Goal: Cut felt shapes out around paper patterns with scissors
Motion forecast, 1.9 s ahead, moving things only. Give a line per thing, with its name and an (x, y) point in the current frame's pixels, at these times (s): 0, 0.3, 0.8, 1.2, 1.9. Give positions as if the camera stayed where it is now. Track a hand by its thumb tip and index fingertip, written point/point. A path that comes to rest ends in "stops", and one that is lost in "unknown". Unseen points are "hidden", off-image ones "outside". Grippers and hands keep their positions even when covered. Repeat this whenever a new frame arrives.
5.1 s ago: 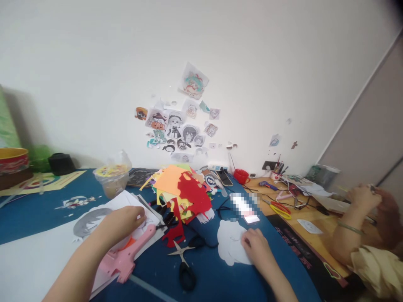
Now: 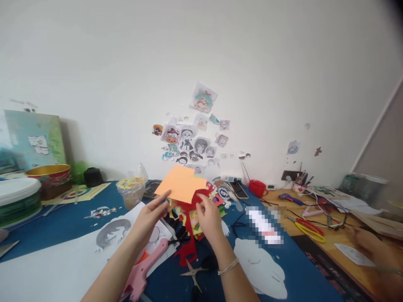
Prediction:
orange felt sheet: (180, 183) (179, 182) (169, 178) (167, 177) (182, 193)
narrow red felt scrap: (188, 247) (188, 247) (188, 247) (177, 226) hidden
left hand: (169, 200)/(169, 190) (168, 200)/(166, 189) (161, 197)/(157, 186) (157, 197)/(155, 184) (164, 198)/(165, 196)
right hand: (199, 204)/(196, 197) (191, 221)/(196, 221) (189, 241)/(182, 241) (192, 214)/(189, 214) (207, 197)/(206, 190)

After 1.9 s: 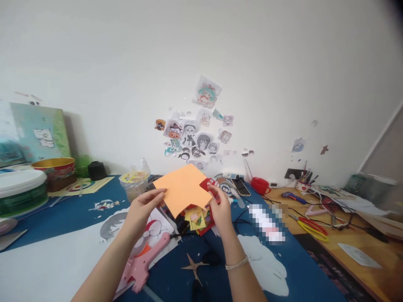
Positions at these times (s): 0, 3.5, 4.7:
orange felt sheet: (184, 188) (205, 276) (212, 270)
black-handled scissors: (198, 272) hidden (293, 265)
left hand: (166, 193)/(166, 191) (193, 249)/(190, 245) (217, 281)/(226, 260)

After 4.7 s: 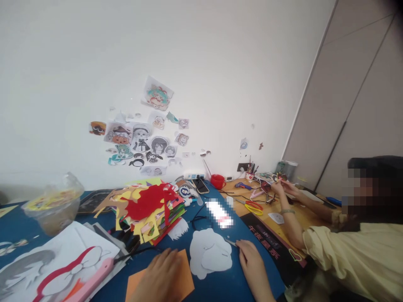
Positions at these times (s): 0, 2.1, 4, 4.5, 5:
orange felt sheet: (162, 280) outside stops
black-handled scissors: (236, 245) (240, 251) stops
left hand: (170, 289)/(181, 263) outside/(193, 267) (181, 301)/(183, 259) (100, 275)/(92, 283) (106, 270)/(99, 285)

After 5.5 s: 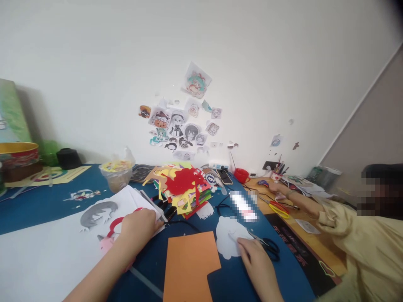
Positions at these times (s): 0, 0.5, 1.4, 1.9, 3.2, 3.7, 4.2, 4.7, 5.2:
orange felt sheet: (190, 267) (190, 267) (190, 267) (190, 267) (190, 267) (184, 236) (177, 205) (184, 183) (183, 180)
large white paper pattern: (232, 237) (232, 237) (230, 217) (234, 227) (190, 258) (223, 235) (219, 231) (199, 249) (199, 249)
right hand: (242, 245)/(236, 241) (239, 250)/(232, 241) (240, 246)/(233, 237) (246, 248)/(247, 231) (202, 278)/(194, 262) (231, 256)/(225, 248) (224, 263)/(219, 245) (214, 220)/(208, 214) (201, 183)/(201, 185)

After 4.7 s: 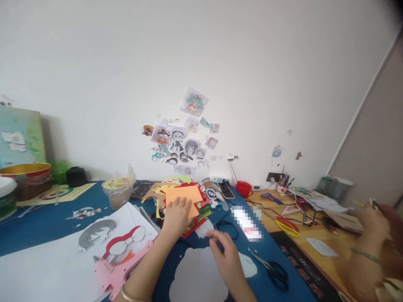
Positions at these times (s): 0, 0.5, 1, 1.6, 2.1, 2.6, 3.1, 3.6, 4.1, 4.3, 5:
orange felt sheet: (183, 198) (182, 195) (185, 184) (188, 183) (179, 178) (179, 178) (188, 184) (191, 186) (184, 181) (181, 179) (187, 183)
jagged red felt piece: (199, 192) (199, 192) (199, 183) hidden hidden hidden hidden hidden hidden hidden hidden
bunch of colorful felt scraps: (179, 197) (181, 196) (187, 186) (191, 184) (188, 175) (187, 174) (189, 185) (192, 187) (193, 178) (191, 175) (192, 184)
black felt sheet: hidden hidden (198, 201) (198, 201) (198, 201) (195, 198) (198, 201) (207, 191) (200, 181) (197, 179) hidden
bright green felt sheet: hidden hidden (193, 211) (193, 211) (193, 211) (193, 211) (193, 211) (193, 211) (193, 211) (199, 203) (202, 203)
left hand: (190, 213)/(192, 201) (185, 212)/(189, 203) (183, 195)/(187, 193) (183, 189)/(189, 186) (179, 181)/(179, 181) (179, 181)/(179, 182) (187, 191)/(186, 194) (192, 198)/(192, 192) (184, 185)/(186, 182) (182, 183)/(182, 182) (186, 190)/(187, 189)
right hand: (212, 239)/(207, 233) (201, 198)/(200, 200) (205, 194)/(205, 189) (203, 190)/(200, 185) (208, 191)/(203, 189) (203, 204)/(206, 202) (205, 204)/(208, 202) (204, 194)/(207, 188) (206, 200)/(206, 200) (205, 203)/(206, 202) (206, 207)/(205, 209)

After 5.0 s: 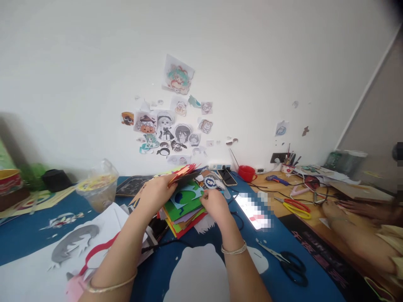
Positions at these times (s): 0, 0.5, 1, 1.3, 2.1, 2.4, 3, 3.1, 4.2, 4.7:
orange felt sheet: (178, 174) (180, 174) (185, 175) (182, 172) (187, 176) (184, 175) (174, 170) (174, 170) (170, 167) (178, 171)
bunch of colorful felt scraps: (179, 175) (180, 176) (183, 178) (183, 175) (185, 179) (183, 178) (181, 167) (180, 167) (178, 166) (181, 172)
dark green felt sheet: hidden hidden (185, 208) (189, 200) (200, 181) (194, 178) (182, 170) (182, 170) (178, 168) (190, 171)
dark red felt sheet with hole: hidden hidden hidden hidden (186, 203) (187, 202) (181, 200) (181, 199) (182, 194) (211, 195)
left hand: (175, 183)/(177, 181) (175, 185)/(177, 182) (190, 191)/(186, 183) (179, 182)/(183, 177) (184, 187)/(187, 183) (180, 184)/(184, 178) (171, 175)/(176, 167) (170, 175)/(176, 167) (167, 173)/(171, 164) (175, 180)/(180, 173)
right hand: (203, 199)/(202, 201) (205, 195)/(205, 198) (203, 178)/(200, 180) (204, 191)/(204, 192) (202, 183)/(205, 183) (202, 186)/(205, 184) (199, 193)/(203, 194) (199, 193)/(204, 192) (201, 188)/(200, 180) (237, 195)/(238, 187)

